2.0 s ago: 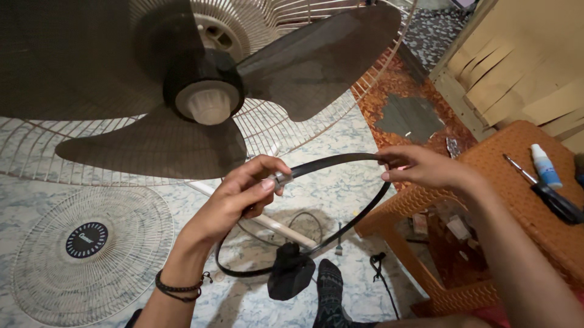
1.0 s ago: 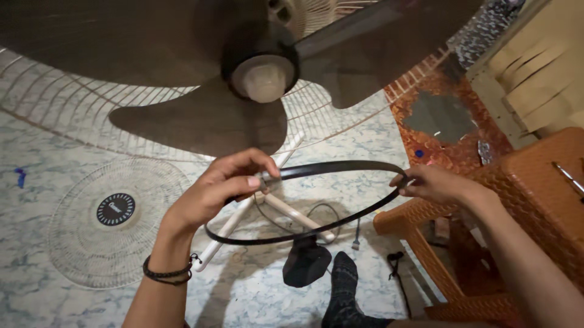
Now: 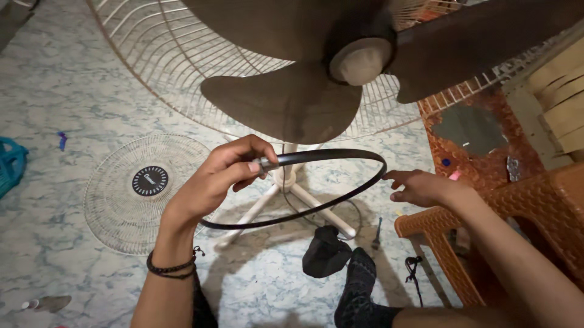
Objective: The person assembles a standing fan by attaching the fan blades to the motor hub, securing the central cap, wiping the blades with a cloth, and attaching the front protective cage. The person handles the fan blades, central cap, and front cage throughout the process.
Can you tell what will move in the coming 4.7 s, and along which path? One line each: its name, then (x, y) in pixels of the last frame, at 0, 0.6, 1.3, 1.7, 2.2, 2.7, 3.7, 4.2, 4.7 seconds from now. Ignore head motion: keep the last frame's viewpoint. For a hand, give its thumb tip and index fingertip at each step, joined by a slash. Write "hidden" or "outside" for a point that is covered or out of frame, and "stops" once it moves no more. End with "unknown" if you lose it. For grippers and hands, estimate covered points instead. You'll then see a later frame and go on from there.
black fan guard rim ring: (292, 189) (298, 190) (310, 179) (319, 151) (332, 129) (354, 149) (371, 39) outside outside
left hand: (259, 166)/(274, 163) (263, 168)/(278, 166) (219, 143)/(237, 139) (156, 122)/(177, 112) (131, 110)/(153, 94) (217, 136)/(238, 114) (92, 18)/outside outside outside
right hand: (391, 197)/(383, 176) (387, 187)/(383, 157) (413, 159)/(409, 152) (459, 141)/(458, 139) (500, 110)/(490, 101) (490, 127)/(479, 116) outside outside outside

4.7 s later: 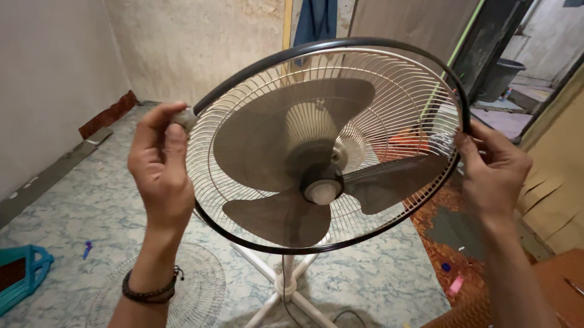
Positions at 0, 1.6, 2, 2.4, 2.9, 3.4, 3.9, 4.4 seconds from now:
black fan guard rim ring: (328, 146) (306, 142) (303, 158) (305, 161) (301, 157) (308, 157) (306, 154) (316, 148)
left hand: (177, 123)/(181, 107) (146, 128)/(156, 122) (168, 139)/(177, 128) (181, 149)/(183, 135) unknown
right hand: (461, 134)/(465, 116) (458, 143)/(460, 131) (462, 153)/(462, 134) (472, 160)/(470, 143) (480, 161)/(478, 150) (483, 159)/(484, 143) (476, 154)/(484, 132) (476, 150)/(484, 134)

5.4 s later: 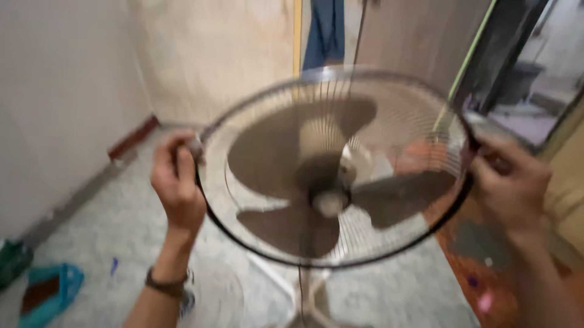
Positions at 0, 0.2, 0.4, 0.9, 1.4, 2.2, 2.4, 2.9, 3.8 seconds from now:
black fan guard rim ring: (334, 169) (336, 177) (340, 181) (344, 183) (343, 178) (349, 176) (349, 176) (354, 173) (355, 169)
left hand: (183, 149)/(191, 138) (188, 146)/(197, 134) (193, 145)/(201, 133) (206, 149)/(213, 139) (207, 153)/(213, 143) (220, 158)/(225, 146) (218, 156)/(226, 146) (220, 159)/(227, 150) (218, 161)/(224, 152)
right hand: (473, 151)/(476, 137) (470, 148)/(474, 131) (469, 152)/(472, 132) (474, 153)/(477, 133) (469, 155)/(472, 142) (467, 154)/(470, 145) (465, 152)/(466, 143) (467, 164)/(465, 159) (457, 190)/(456, 197)

